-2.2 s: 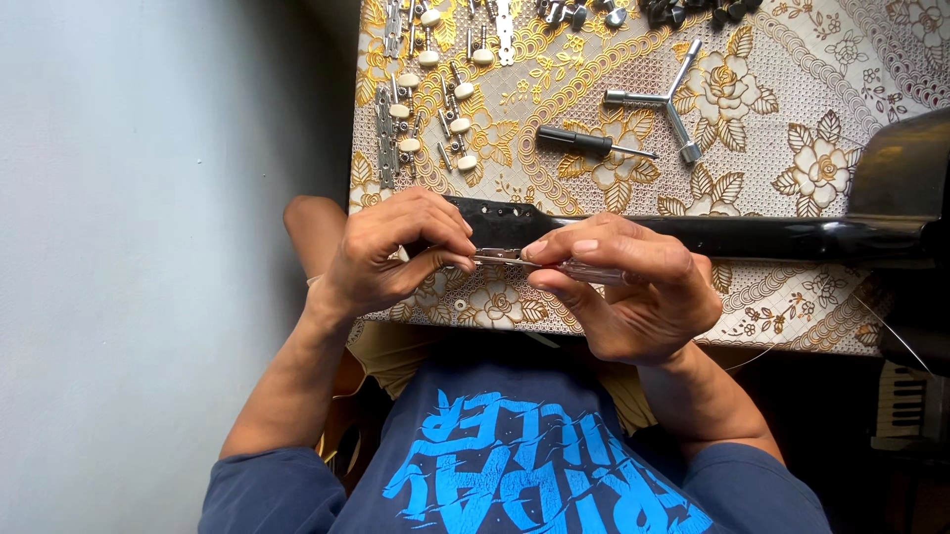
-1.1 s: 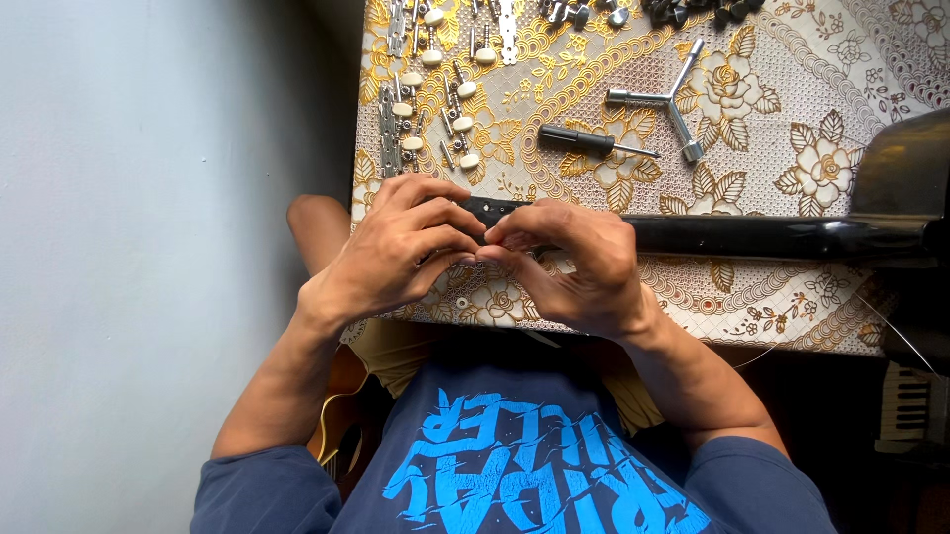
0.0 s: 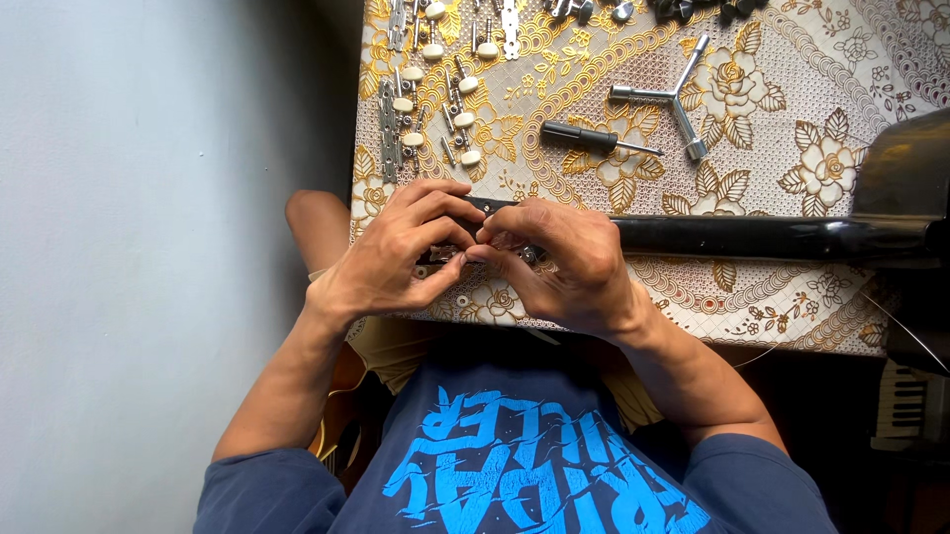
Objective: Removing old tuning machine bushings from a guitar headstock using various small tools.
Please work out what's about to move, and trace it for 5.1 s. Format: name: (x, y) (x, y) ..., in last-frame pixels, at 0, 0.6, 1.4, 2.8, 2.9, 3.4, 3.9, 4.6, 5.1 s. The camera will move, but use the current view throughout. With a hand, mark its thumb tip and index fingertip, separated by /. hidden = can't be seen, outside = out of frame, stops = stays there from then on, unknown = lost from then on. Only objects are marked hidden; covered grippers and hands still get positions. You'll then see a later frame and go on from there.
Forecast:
clear-handled screwdriver: (514, 243) (514, 248) hidden hidden hidden hidden hidden (507, 222) (534, 199)
left hand: (469, 255)/(469, 252) (469, 255)/(469, 252) (469, 256)/(471, 254) (465, 261)/(464, 249) (468, 262)/(466, 250) (460, 261)/(467, 236) (463, 256)/(461, 251) (476, 247)/(471, 218) (485, 194)/(483, 185)
right hand: (477, 243)/(481, 233) (477, 247)/(480, 241) (518, 259)/(510, 259) (508, 268)/(482, 247) (504, 260)/(494, 250) (515, 260)/(489, 246) (527, 254)/(510, 252) (537, 230)/(549, 228) (551, 200)/(582, 217)

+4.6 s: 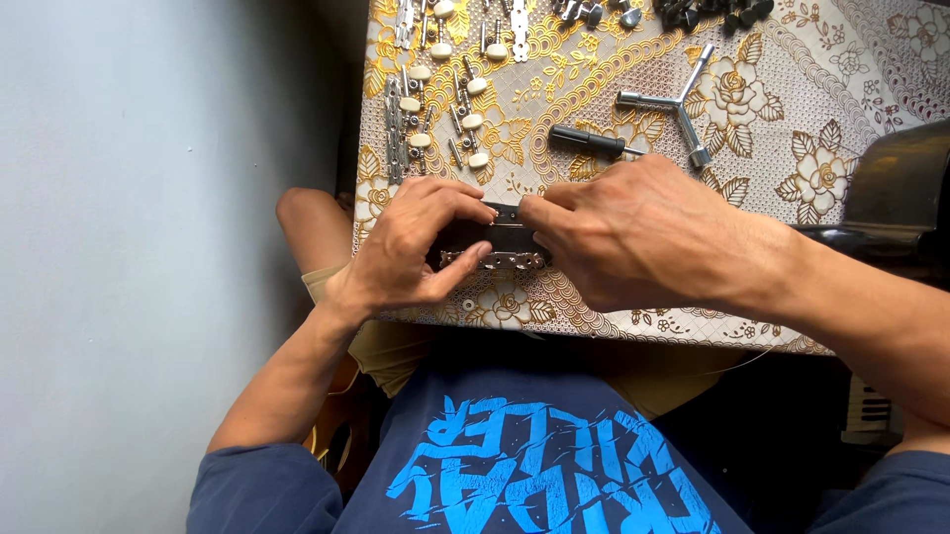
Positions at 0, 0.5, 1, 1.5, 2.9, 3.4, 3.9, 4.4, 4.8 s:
clear-handled screwdriver: (525, 227) (554, 204) (578, 239) (546, 241) hidden hidden hidden hidden hidden
left hand: (492, 252)/(488, 222) (499, 198)/(498, 189) (510, 170)/(515, 159) (497, 245)/(479, 174) (509, 257)/(501, 246) (504, 257)/(500, 245) (505, 256)/(500, 246) (508, 253)/(504, 248) (512, 257)/(503, 254)
right hand: (556, 236)/(568, 234) (571, 206)/(601, 223) (587, 237)/(601, 242) (566, 248)/(582, 259) (557, 262)/(568, 253) (571, 260)/(570, 259) (564, 270)/(564, 265) (564, 269)/(561, 269) (568, 264)/(578, 265)

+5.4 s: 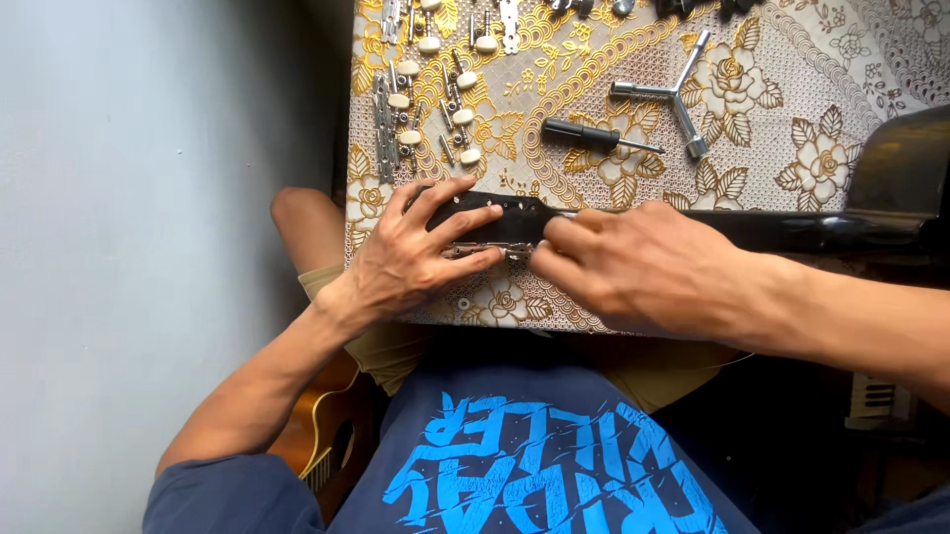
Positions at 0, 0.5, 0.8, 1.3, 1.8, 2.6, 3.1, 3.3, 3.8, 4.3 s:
clear-handled screwdriver: hidden hidden hidden hidden hidden hidden hidden (556, 247) (475, 245) (465, 248)
left hand: (479, 246)/(500, 253) (476, 247)/(500, 254) (476, 247)/(502, 254) (475, 245)/(500, 253) (479, 243)/(493, 251) (482, 244)/(498, 253) (481, 244)/(503, 253) (495, 266)/(481, 217) (425, 247)/(442, 201) (425, 249)/(434, 185)
right hand: (578, 265)/(577, 265) (551, 267)/(575, 258) (568, 285)/(550, 269) (558, 275)/(551, 270) (568, 272)/(551, 265) (566, 276)/(560, 268) (581, 271)/(580, 268) (579, 258)/(586, 264) (508, 244)/(515, 245) (499, 253)/(504, 251)

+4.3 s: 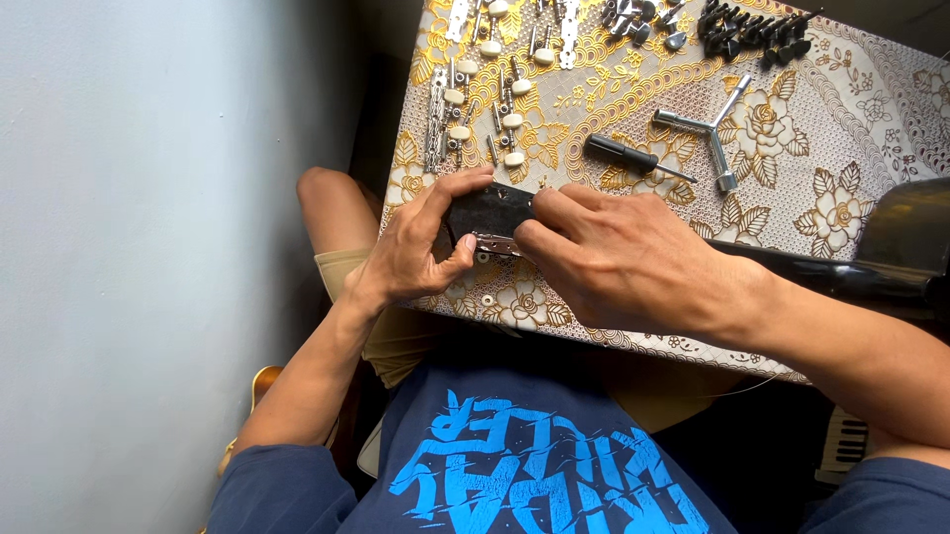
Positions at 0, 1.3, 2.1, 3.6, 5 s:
left hand: (468, 239)/(487, 178) (469, 244)/(489, 186) (468, 243)/(489, 190) (468, 246)/(489, 185) (469, 246)/(489, 201)
right hand: (546, 250)/(552, 248) (538, 242)/(549, 244) (534, 261)/(531, 252) (531, 269)/(527, 262) (544, 266)/(530, 263)

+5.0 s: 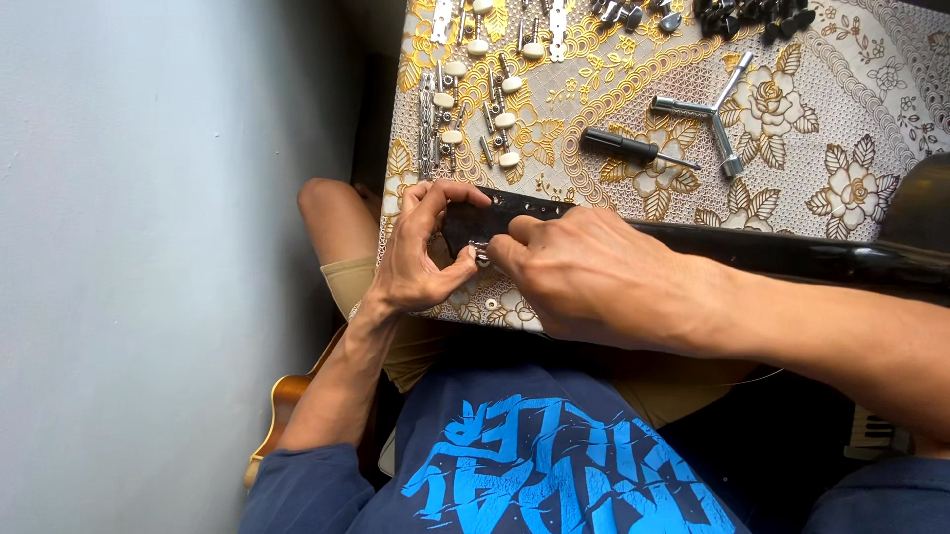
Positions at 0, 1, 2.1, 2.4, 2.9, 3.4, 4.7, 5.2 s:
clear-handled screwdriver: hidden hidden hidden hidden hidden (649, 255) (708, 281) (701, 281)
left hand: (466, 253)/(482, 206) (469, 252)/(489, 205) (469, 252)/(488, 207) (472, 251)/(489, 204) (476, 249)/(486, 196) (473, 246)/(481, 161) (539, 154)/(537, 153) (517, 227)/(535, 220)
right hand: (541, 270)/(527, 268) (627, 257)/(611, 255) (613, 257)/(601, 255) (595, 272)/(597, 270) (586, 266)/(597, 269) (647, 269)/(646, 251) (728, 305)/(726, 283) (709, 287)/(720, 270)

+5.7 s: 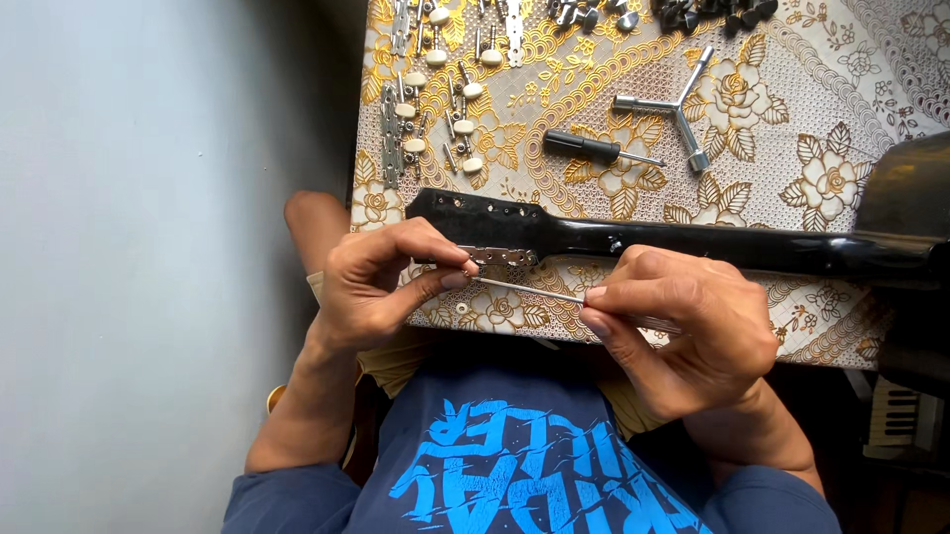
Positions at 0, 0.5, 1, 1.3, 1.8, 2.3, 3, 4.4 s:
clear-handled screwdriver: (582, 300) (578, 303) (514, 273) (499, 263) (482, 266) (489, 271) stops
left hand: (461, 278)/(459, 259) (466, 284)/(462, 264) (477, 256)/(493, 225) (469, 255)/(496, 226) (467, 258)/(489, 224) (465, 259)/(464, 222) (460, 266)/(459, 230) (461, 267)/(450, 221)
right hand: (579, 304)/(596, 300) (575, 304)/(595, 304) (518, 272)/(525, 277) (508, 261)/(515, 269) (487, 263)/(500, 271) (499, 280)/(502, 283) (501, 279)/(500, 282) (493, 275)/(499, 278)

